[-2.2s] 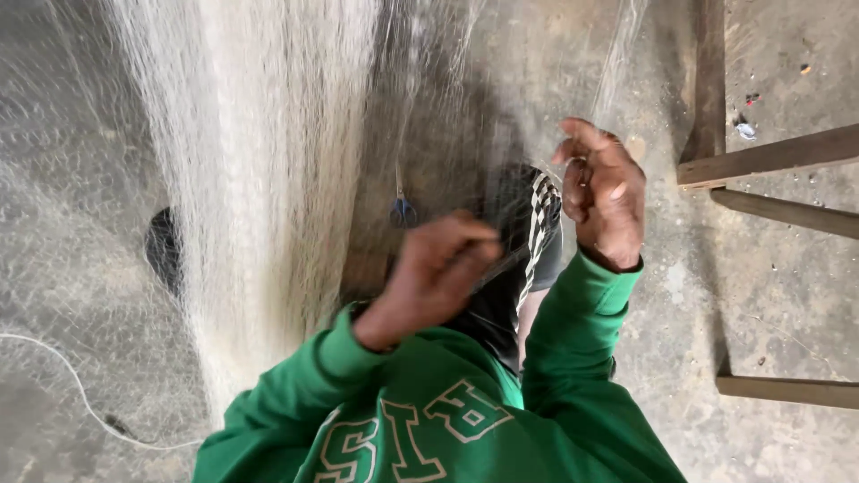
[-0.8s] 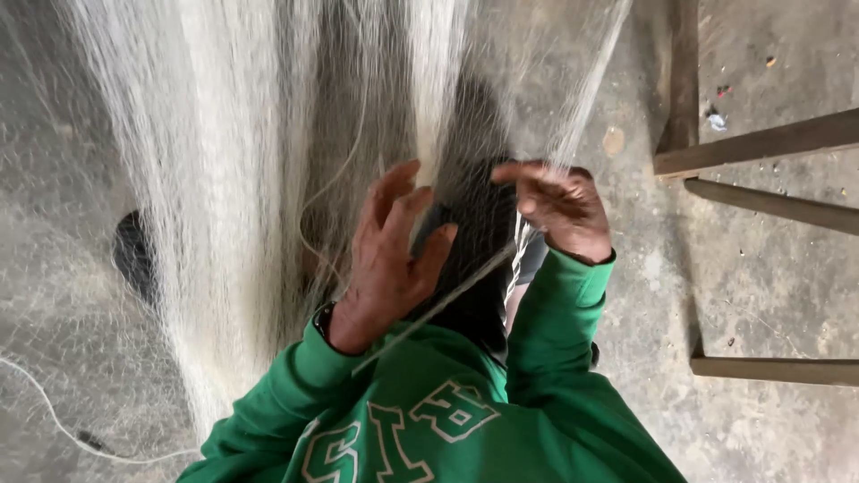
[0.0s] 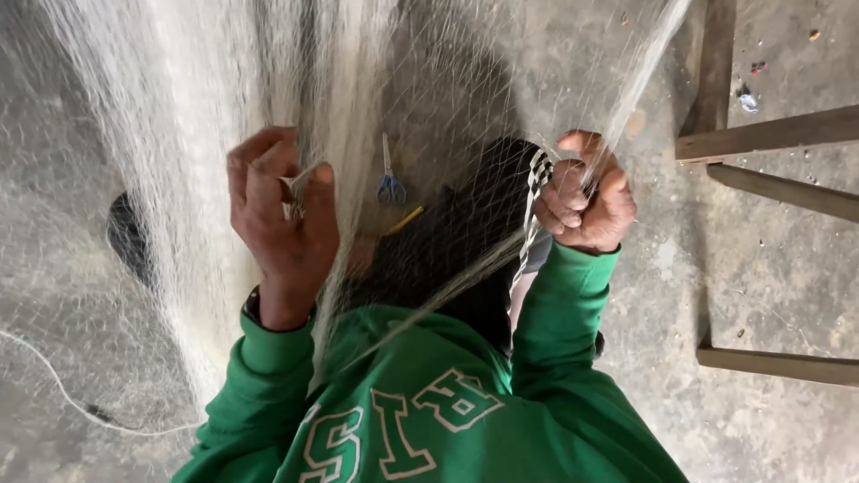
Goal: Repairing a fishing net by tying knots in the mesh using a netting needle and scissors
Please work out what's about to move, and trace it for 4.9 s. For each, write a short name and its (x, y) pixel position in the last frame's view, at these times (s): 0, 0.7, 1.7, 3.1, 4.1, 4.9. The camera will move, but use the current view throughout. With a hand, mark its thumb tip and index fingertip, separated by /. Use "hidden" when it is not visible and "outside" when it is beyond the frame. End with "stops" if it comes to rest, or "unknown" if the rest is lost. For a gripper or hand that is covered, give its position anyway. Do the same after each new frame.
white fishing net: (248, 174) (269, 161) (235, 158) (212, 126) (246, 106) (186, 117)
left hand: (327, 162)/(306, 153) (502, 258)/(500, 222) (504, 250)/(498, 225) (48, 208)/(90, 208) (340, 291)/(366, 285) (39, 197)/(79, 217)
right hand: (623, 177)/(567, 143) (574, 175)/(541, 139) (550, 171)/(513, 121) (549, 110)/(538, 106) (414, 31)/(371, 28) (524, 119)/(514, 123)

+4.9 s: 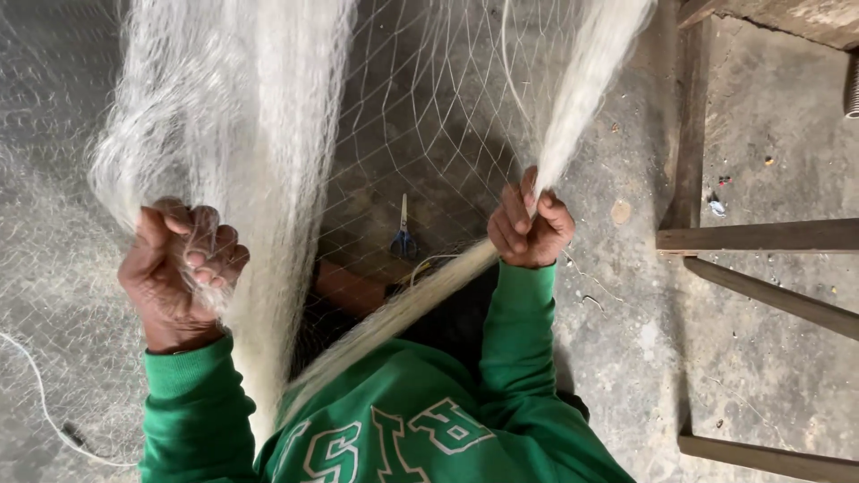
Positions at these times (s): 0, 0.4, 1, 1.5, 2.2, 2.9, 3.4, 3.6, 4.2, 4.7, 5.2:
white fishing net: (282, 168) (279, 156) (279, 60) (292, 67) (285, 94) (303, 108) (303, 106) (300, 114) (298, 120) (292, 126) (295, 146)
left hand: (152, 214)/(179, 234) (199, 221)/(231, 244) (211, 215)/(259, 246) (342, 276)/(371, 277) (469, 254)/(463, 241) (561, 269)/(568, 224) (524, 217)/(515, 175) (560, 270)/(562, 228) (481, 154)/(461, 124) (553, 273)/(558, 243) (539, 266)/(537, 225)
right hand: (538, 201)/(529, 203) (548, 203)/(538, 203) (565, 189)/(558, 196) (548, 205)/(497, 153) (614, 192)/(609, 179) (552, 210)/(567, 176) (637, 185)/(582, 155) (536, 173)/(541, 174) (624, 188)/(582, 151) (590, 158)/(585, 165) (645, 190)/(596, 147)

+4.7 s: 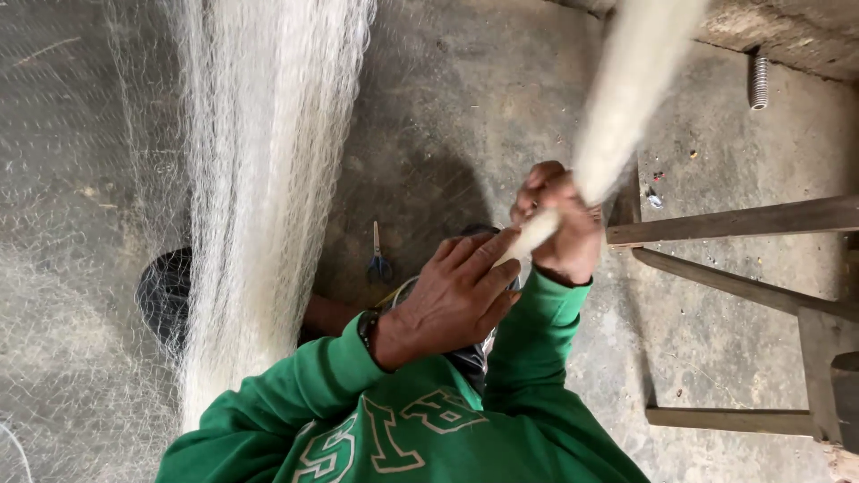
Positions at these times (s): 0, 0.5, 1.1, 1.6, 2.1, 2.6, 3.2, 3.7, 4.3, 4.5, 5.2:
white fishing net: (275, 181) (279, 197) (279, 206) (290, 199) (307, 166) (306, 151) (301, 165) (297, 173) (287, 179) (282, 184) (280, 181)
left hand: (522, 291)/(523, 264) (510, 283)/(504, 246) (507, 307)/(509, 299) (540, 292)/(528, 238) (442, 210)/(437, 184) (536, 297)/(537, 252) (505, 273)/(497, 230) (458, 261)/(459, 250) (527, 300)/(524, 266) (473, 264)/(472, 256) (388, 197)/(352, 164)
right hand: (543, 183)/(539, 189) (590, 212)/(546, 176) (579, 192)/(567, 212) (543, 207)/(521, 170) (552, 211)/(544, 224) (565, 203)/(549, 222) (538, 216)/(522, 165) (574, 198)/(562, 223) (524, 196)/(522, 180) (565, 197)/(554, 214) (546, 230)/(532, 208)

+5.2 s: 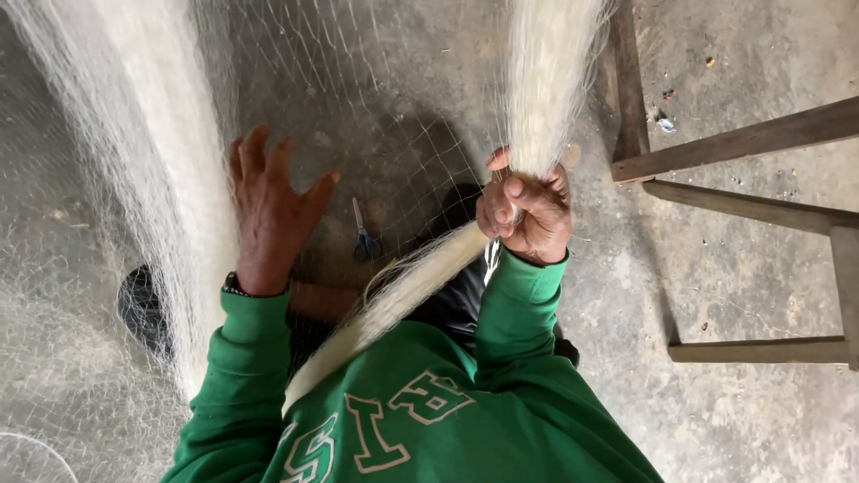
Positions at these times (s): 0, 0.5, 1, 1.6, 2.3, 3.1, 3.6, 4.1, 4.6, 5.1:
white fishing net: (201, 181) (216, 176) (205, 181) (196, 201) (184, 199) (94, 213) (215, 188) (178, 187) (191, 181) (191, 187)
left hand: (338, 174)/(291, 144) (478, 245)/(475, 225) (429, 267)/(434, 269) (310, 168)/(315, 147) (291, 166)/(255, 138) (167, 165)/(106, 151) (386, 224)/(384, 205) (428, 259)/(429, 243) (462, 266)/(451, 212) (413, 265)/(417, 253)
right hand: (511, 186)/(492, 162) (441, 159)/(446, 137) (521, 153)/(515, 168) (501, 184)/(510, 201) (535, 165)/(523, 183) (531, 168)/(513, 174) (459, 145)/(469, 131) (486, 137)/(469, 161) (483, 141)/(467, 162) (507, 150)/(485, 146)

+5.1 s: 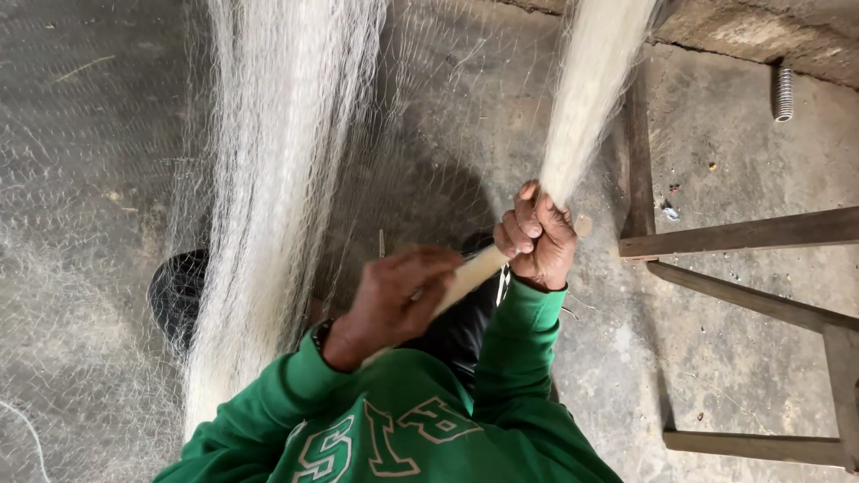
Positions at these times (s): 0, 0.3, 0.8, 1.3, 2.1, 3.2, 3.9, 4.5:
white fishing net: (282, 181) (282, 181) (278, 176) (281, 177) (286, 170) (277, 195) (273, 202) (275, 202)
left hand: (456, 279)/(461, 269) (439, 239)/(425, 210) (458, 269)/(454, 238) (425, 271)/(427, 233) (356, 196)/(374, 202) (375, 183)/(359, 179) (368, 192)/(352, 187) (393, 213)/(375, 197)
right hand: (545, 200)/(525, 194) (534, 208)/(518, 203) (541, 209)/(533, 222) (567, 205)/(553, 219) (556, 208)/(541, 225) (508, 216)/(490, 213) (496, 219)/(477, 218) (490, 220)/(473, 218)

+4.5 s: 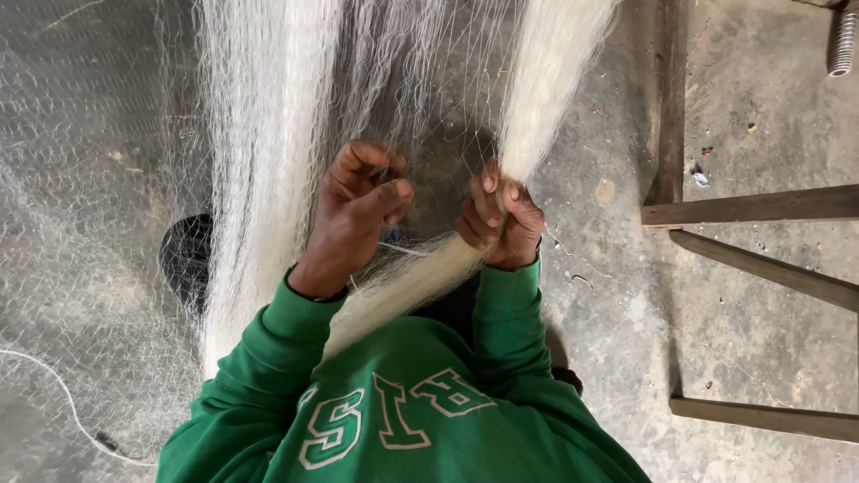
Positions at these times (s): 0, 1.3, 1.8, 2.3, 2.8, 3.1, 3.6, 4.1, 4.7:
left hand: (404, 181)/(384, 163) (393, 163)/(386, 149) (407, 181)/(386, 155) (389, 181)/(362, 159) (368, 194)/(357, 218) (354, 245)/(375, 262) (352, 268)/(364, 272) (388, 198)/(377, 184) (389, 200)/(350, 209)
right hand: (510, 189)/(490, 186) (518, 201)/(494, 201) (516, 200)/(492, 198) (515, 190)/(495, 191) (520, 193)/(498, 192) (525, 193)/(501, 193) (518, 190)/(496, 190) (519, 202)/(497, 200) (501, 173)/(479, 152)

